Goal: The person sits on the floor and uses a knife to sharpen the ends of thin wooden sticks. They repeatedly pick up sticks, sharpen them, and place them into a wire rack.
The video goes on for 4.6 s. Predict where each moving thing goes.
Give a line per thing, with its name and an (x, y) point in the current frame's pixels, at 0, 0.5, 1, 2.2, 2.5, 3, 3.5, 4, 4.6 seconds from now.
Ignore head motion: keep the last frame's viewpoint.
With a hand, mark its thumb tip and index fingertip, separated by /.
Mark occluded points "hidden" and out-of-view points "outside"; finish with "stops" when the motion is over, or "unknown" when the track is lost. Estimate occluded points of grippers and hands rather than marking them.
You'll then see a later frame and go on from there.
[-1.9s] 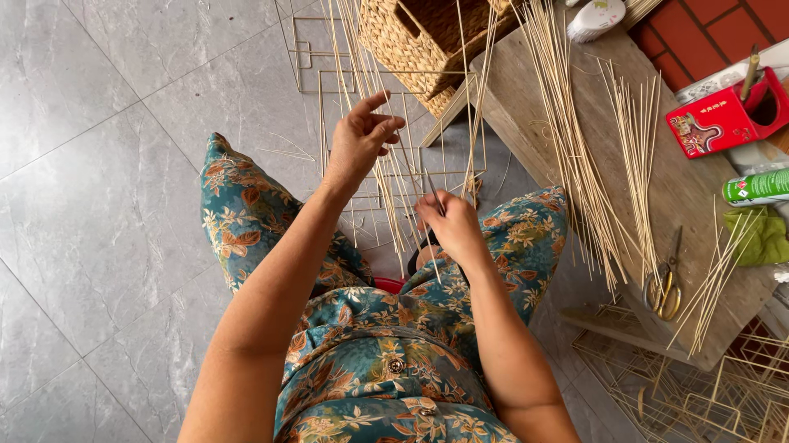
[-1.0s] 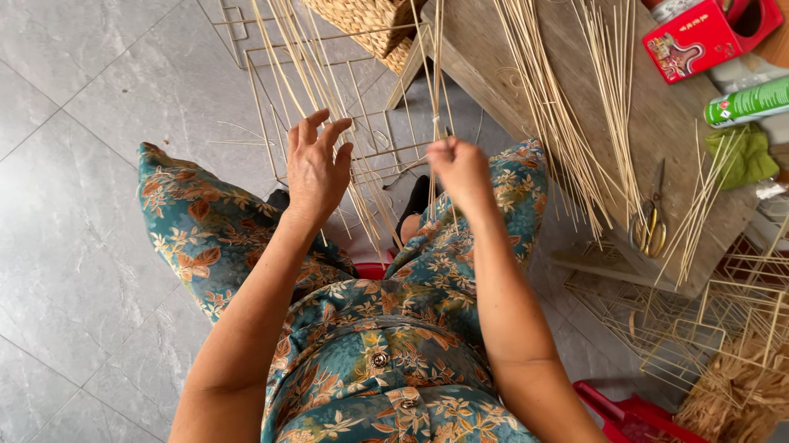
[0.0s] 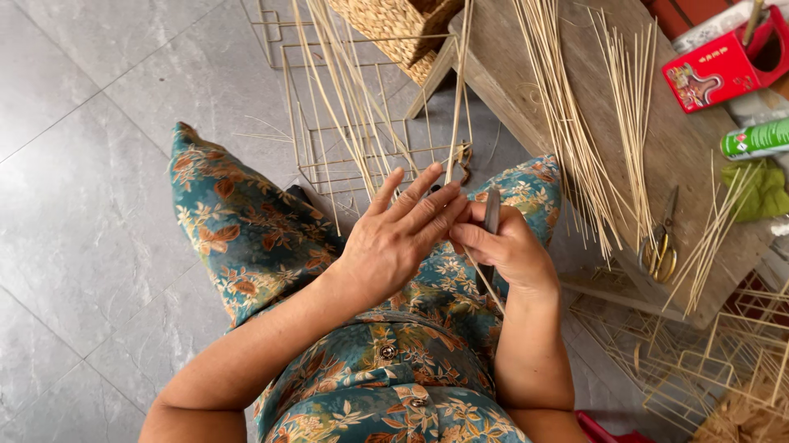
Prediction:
black-handled knife: (489, 234) (455, 245) (439, 238) (433, 282) (437, 285) (436, 284) (438, 286) (438, 285) (444, 284)
thin wooden stick: (451, 166) (318, 201) (308, 274) (338, 280) (342, 285) (343, 284) (343, 289) (346, 292) (349, 293)
left hand: (436, 235)/(461, 198) (319, 223)/(330, 177) (349, 252)/(369, 228) (389, 257)/(407, 215) (397, 271)/(413, 221) (392, 265)/(411, 222) (391, 264)/(414, 225) (393, 266)/(416, 228) (406, 273)/(418, 232)
right hand: (459, 227)/(453, 231) (475, 210)/(424, 219) (449, 216)/(412, 176) (459, 266)/(423, 204) (461, 273)/(427, 211) (460, 272)/(433, 211) (462, 276)/(439, 223) (465, 275)/(445, 227) (472, 274)/(440, 218)

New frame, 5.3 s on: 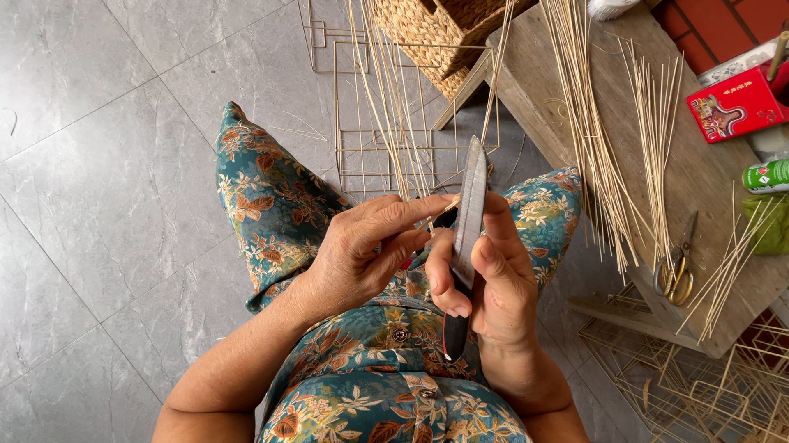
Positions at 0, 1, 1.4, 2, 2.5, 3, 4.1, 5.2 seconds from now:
black-handled knife: (465, 250) (461, 244) (463, 241) (461, 235) (466, 227) (449, 226) (446, 226) (440, 228)
thin wooden stick: (375, 251) (373, 248) (374, 247) (377, 228) (392, 218) (416, 193) (472, 147) (505, 129)
left hand: (427, 242)/(447, 196) (411, 228)/(442, 187) (414, 234)/(443, 190) (412, 230)/(427, 193) (405, 222)/(422, 201) (387, 222)/(407, 205) (395, 215)/(410, 197) (400, 207)/(408, 201)
right hand: (491, 241)/(468, 190) (484, 236)/(465, 190) (487, 228)/(468, 188) (483, 216)/(469, 171) (485, 205)/(467, 173) (468, 205)/(448, 176) (461, 199)/(439, 168) (450, 202)/(432, 177)

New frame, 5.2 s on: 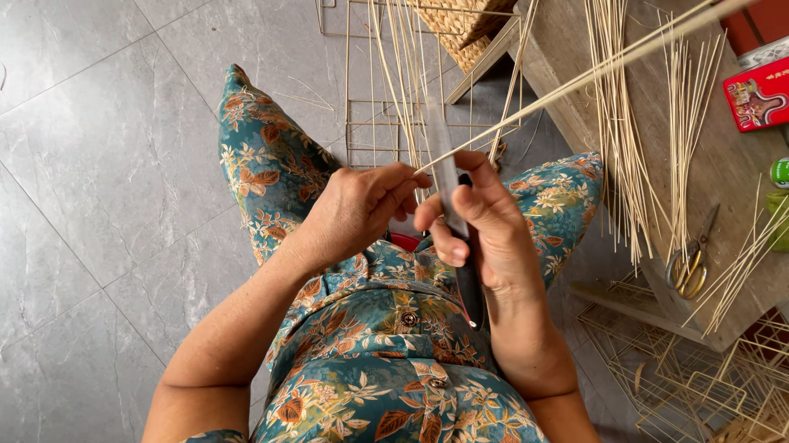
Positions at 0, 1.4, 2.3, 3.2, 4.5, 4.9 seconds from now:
black-handled knife: (454, 214) (439, 216) (450, 215) (449, 222) (450, 244) (459, 241)
thin wooden stick: (530, 111) (532, 86) (514, 81) (438, 90) hidden (372, 50)
left hand: (412, 189)/(421, 184) (423, 186)/(418, 188) (423, 193)/(422, 190) (439, 154)/(436, 103) unknown
right hand: (467, 187)/(449, 159) (452, 185)/(436, 167) (457, 184)/(441, 162) (452, 182)/(438, 158) (443, 209)/(426, 199) (460, 208)/(441, 197)

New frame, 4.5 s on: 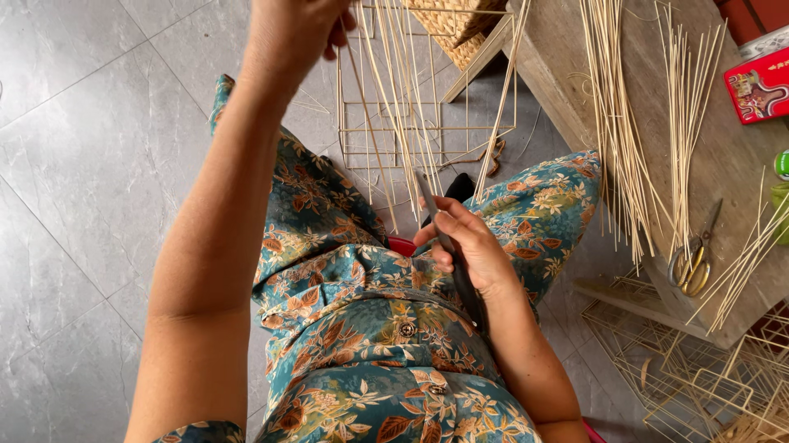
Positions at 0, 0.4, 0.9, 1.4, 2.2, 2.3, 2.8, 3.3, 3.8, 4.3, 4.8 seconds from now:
black-handled knife: (449, 249) (458, 244) (459, 238) (456, 226) (530, 303) (529, 302) (504, 255) (461, 217) (510, 173) (505, 163) (509, 160)
thin wooden stick: hidden (364, 55) (355, 71) (410, 110) (420, 120) (420, 120) (412, 95) (413, 93) hidden hidden hidden
right hand: (440, 214)/(423, 203) (458, 212)/(439, 200) (463, 209)/(444, 198) (445, 202)/(430, 194) (506, 289)/(501, 294) (508, 289)/(502, 293) (485, 254)/(478, 259) (442, 176)/(433, 175) (492, 141)/(494, 146) (492, 133)/(490, 145) (496, 134)/(494, 140)

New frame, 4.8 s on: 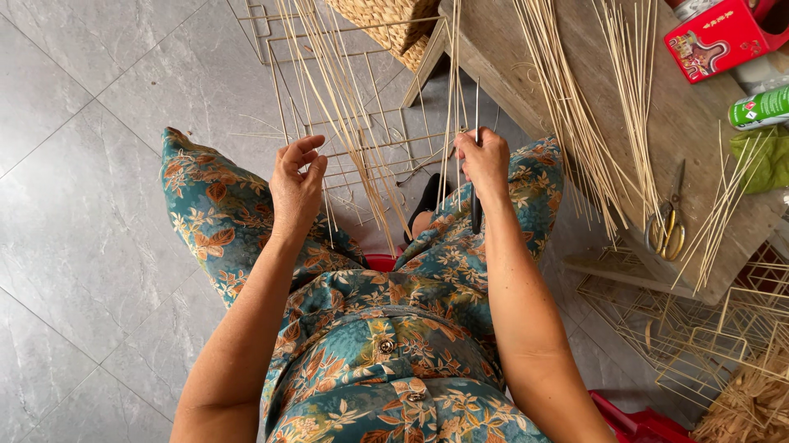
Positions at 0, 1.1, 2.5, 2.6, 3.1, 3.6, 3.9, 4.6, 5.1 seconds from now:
black-handled knife: (476, 158) (453, 239) (472, 174) (477, 172) (489, 180) (460, 195) (450, 225) (433, 220) (432, 218)
thin wooden stick: (457, 86) (395, 123) hidden hidden hidden hidden hidden hidden hidden
thin wooden stick: hidden hidden hidden (460, 80) (479, 82) (457, 82) (373, 121) (359, 119) (366, 124)
left hand: (324, 157)/(322, 140) (406, 140)/(409, 120) (360, 163)/(363, 150) (358, 164)/(361, 152) (388, 176)/(393, 166) (405, 168)/(406, 151) (358, 103)/(372, 88) (347, 87)/(328, 52) (354, 109)/(344, 84)
right hand: (458, 135)/(458, 141) (421, 218)/(419, 217) (451, 142)/(453, 151) (457, 140)/(458, 149) (472, 148)/(468, 152) (433, 167)/(430, 167) (418, 212)/(416, 214) (396, 197)/(398, 201) (396, 194)/(399, 200)

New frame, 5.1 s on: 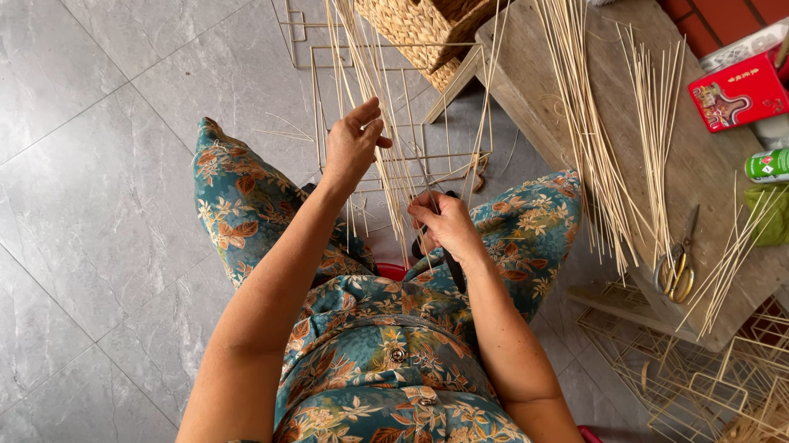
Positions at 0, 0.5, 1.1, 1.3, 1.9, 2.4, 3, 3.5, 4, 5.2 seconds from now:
black-handled knife: (444, 234) (496, 193) (499, 201) (495, 210) (407, 250) (444, 275) (436, 279) (435, 280) (433, 280) (426, 268)
thin wooden stick: hidden (482, 99) (492, 105) (469, 113) (330, 252) (309, 292) (307, 303) (307, 305) (306, 301) (355, 244)
left hand: (381, 119)/(373, 95) (366, 133)/(366, 113) (375, 152)/(381, 137) (414, 188)/(427, 166) (413, 291)/(444, 270) (388, 237)/(410, 211) (396, 241)/(417, 218) (397, 241)/(411, 215) (397, 239)/(408, 214) (386, 229)/(397, 217)
right hand: (411, 206)/(413, 212) (475, 165)/(473, 168) (483, 169)/(479, 175) (475, 193)/(470, 197) (403, 247)/(386, 243) (465, 263)/(438, 196) (457, 264)/(438, 203) (455, 267)/(437, 205) (454, 267)/(435, 211) (445, 233)/(425, 197)

